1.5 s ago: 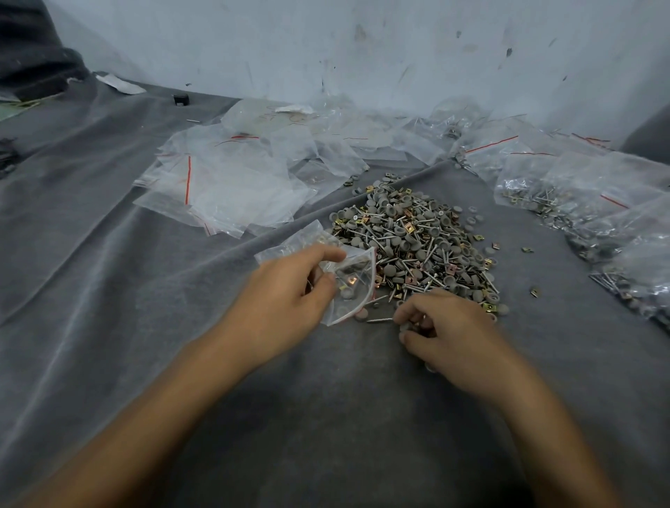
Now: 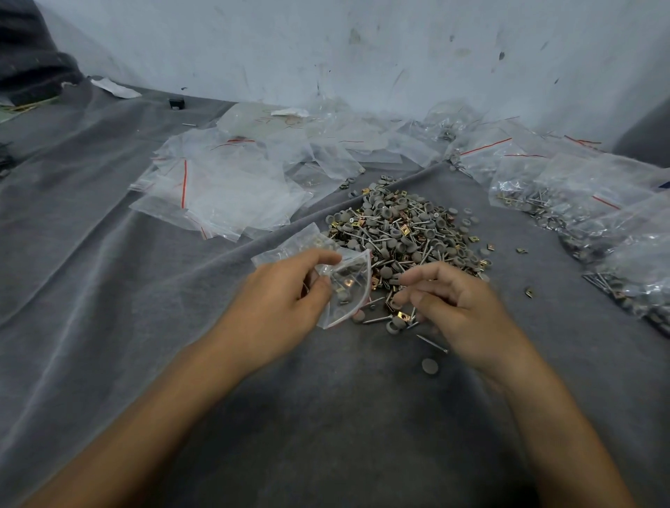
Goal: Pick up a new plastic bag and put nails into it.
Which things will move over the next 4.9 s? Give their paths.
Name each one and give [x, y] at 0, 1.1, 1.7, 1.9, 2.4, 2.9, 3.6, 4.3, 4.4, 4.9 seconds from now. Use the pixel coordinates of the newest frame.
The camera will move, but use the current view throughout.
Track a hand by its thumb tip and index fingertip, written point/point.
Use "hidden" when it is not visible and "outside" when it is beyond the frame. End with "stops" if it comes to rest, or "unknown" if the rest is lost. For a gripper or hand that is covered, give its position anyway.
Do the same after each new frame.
clear zip bag with red seal: [316, 272] [316, 272] [315, 272] [316, 272] [315, 272] [319, 272] [363, 290] [362, 303] [362, 303] [369, 300]
left hand: [326, 275]/[344, 258] [327, 276]/[345, 258] [331, 277]/[347, 261] [326, 275]/[344, 259] [324, 275]/[341, 259] [333, 280]/[351, 266] [363, 334]/[353, 274] [328, 244]/[343, 247] [326, 240]/[337, 244] [334, 242]/[336, 250]
right hand: [412, 294]/[401, 283] [394, 313]/[397, 315] [371, 290]/[362, 278] [378, 291]/[370, 283] [385, 315]/[379, 316] [377, 284]/[375, 268] [392, 270]/[381, 256] [392, 262]/[371, 261] [390, 262]/[372, 267] [394, 261]/[376, 240]

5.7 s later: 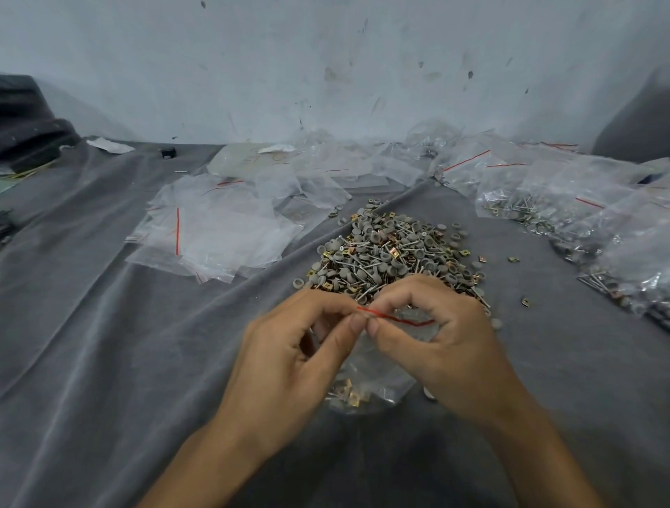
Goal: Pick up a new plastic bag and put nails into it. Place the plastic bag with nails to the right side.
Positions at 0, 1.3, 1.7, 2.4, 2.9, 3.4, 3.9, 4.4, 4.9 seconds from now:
clear zip bag with red seal: [366, 361] [363, 363] [362, 355] [341, 334] [346, 324] outside [669, 263] stops
small clear zip bag: [215, 244] [215, 244] [215, 244] [215, 244] [215, 244] [215, 244] [215, 244] [222, 237] [351, 277]
left hand: [363, 318]/[361, 310] [352, 319]/[350, 308] [338, 308]/[332, 299] [299, 287]/[304, 284] [284, 280]/[280, 259] [300, 309]/[303, 292] [303, 318]/[310, 316] [224, 259]/[226, 258] [335, 275]/[336, 289]
right hand: [369, 320]/[368, 317] [379, 316]/[385, 310] [418, 305]/[423, 310] [353, 327]/[353, 313] [360, 328]/[356, 341] outside/[665, 297] [584, 313]/[595, 296] [355, 313]/[345, 309] [316, 307]/[308, 311]

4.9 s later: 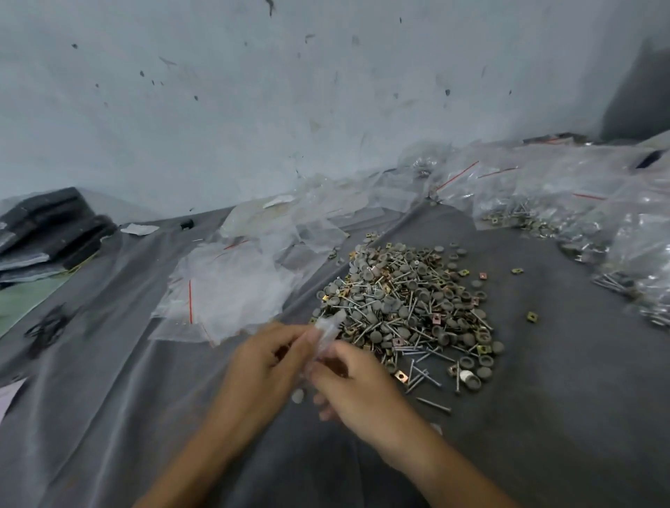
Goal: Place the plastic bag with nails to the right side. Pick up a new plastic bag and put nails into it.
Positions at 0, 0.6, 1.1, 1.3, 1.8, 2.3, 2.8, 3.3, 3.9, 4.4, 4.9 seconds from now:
small clear zip bag: [327, 333] [333, 326] [339, 321] [330, 333] [326, 325] [342, 332] [343, 335] [372, 330] [363, 336] [356, 337] [354, 337]
left hand: [316, 330]/[323, 342] [313, 351]/[304, 342] [331, 362]/[327, 344] [310, 367]/[309, 354] [309, 351]/[306, 343] [305, 353]/[312, 359] [304, 350]/[320, 328] [316, 394]/[323, 380] [323, 358]/[326, 369] [334, 367]/[335, 361] [343, 402]/[341, 391]
right hand: [307, 363]/[299, 367] [328, 349]/[343, 360] [342, 332]/[330, 342] [346, 349]/[327, 334] [331, 348]/[334, 337] [315, 368]/[322, 356] [324, 367]/[331, 363] [347, 359]/[362, 358] [351, 351]/[361, 362] [358, 336]/[359, 335] [362, 334]/[360, 336]

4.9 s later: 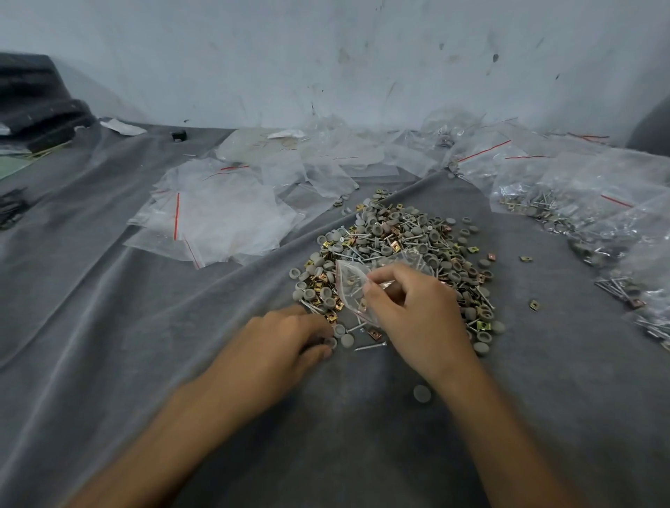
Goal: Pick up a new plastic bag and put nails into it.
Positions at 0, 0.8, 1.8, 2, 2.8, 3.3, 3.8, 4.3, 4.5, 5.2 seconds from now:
left hand: [332, 347]/[332, 337] [326, 309]/[334, 297] [356, 350]/[351, 337] [354, 347]/[354, 333] [331, 322]/[334, 324] [331, 298]/[338, 299] [346, 299]/[343, 290] [300, 310]/[297, 304] [295, 299]/[297, 299] [325, 296]/[326, 295]
right hand: [368, 284]/[365, 285] [341, 301]/[343, 300] [368, 285]/[364, 284] [367, 286]/[364, 284] [367, 290]/[362, 289] [353, 298]/[351, 295] [353, 296]/[352, 293] [370, 287]/[365, 284] [367, 291]/[362, 289] [359, 295]/[356, 294]

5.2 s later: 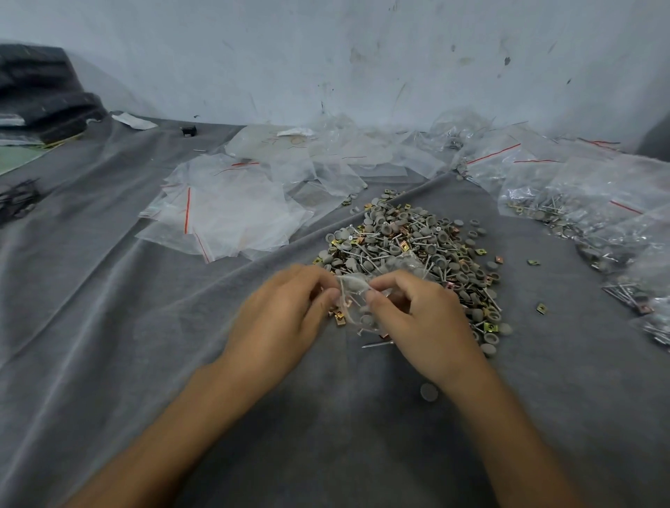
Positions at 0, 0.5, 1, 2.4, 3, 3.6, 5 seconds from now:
small clear zip bag: [374, 287] [376, 286] [374, 287] [373, 289] [396, 277] [375, 291] [371, 296]
left hand: [335, 293]/[336, 292] [319, 306]/[320, 295] [324, 311]/[324, 299] [351, 295]/[355, 282] [341, 268]/[340, 260] [344, 278]/[349, 265] [306, 267]/[309, 276]
right hand: [368, 293]/[365, 291] [376, 291]/[372, 289] [375, 291]/[372, 291] [368, 286]/[362, 286] [407, 256]/[397, 256] [378, 273]/[370, 277] [377, 280]/[371, 286]

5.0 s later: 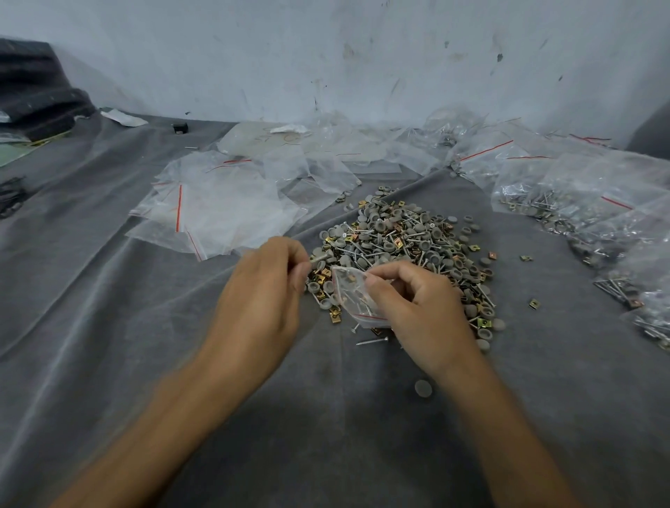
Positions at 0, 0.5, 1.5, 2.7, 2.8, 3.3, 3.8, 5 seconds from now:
silver nail: [372, 341] [372, 341] [377, 345] [346, 327] [346, 327] [346, 327] [344, 325] hidden
left hand: [299, 264]/[302, 273] [339, 295]/[341, 293] [372, 340]/[367, 336] [326, 292]/[324, 294] [328, 292]/[326, 294] [336, 313]/[333, 316] [343, 317]/[334, 320] [316, 303]/[323, 294]

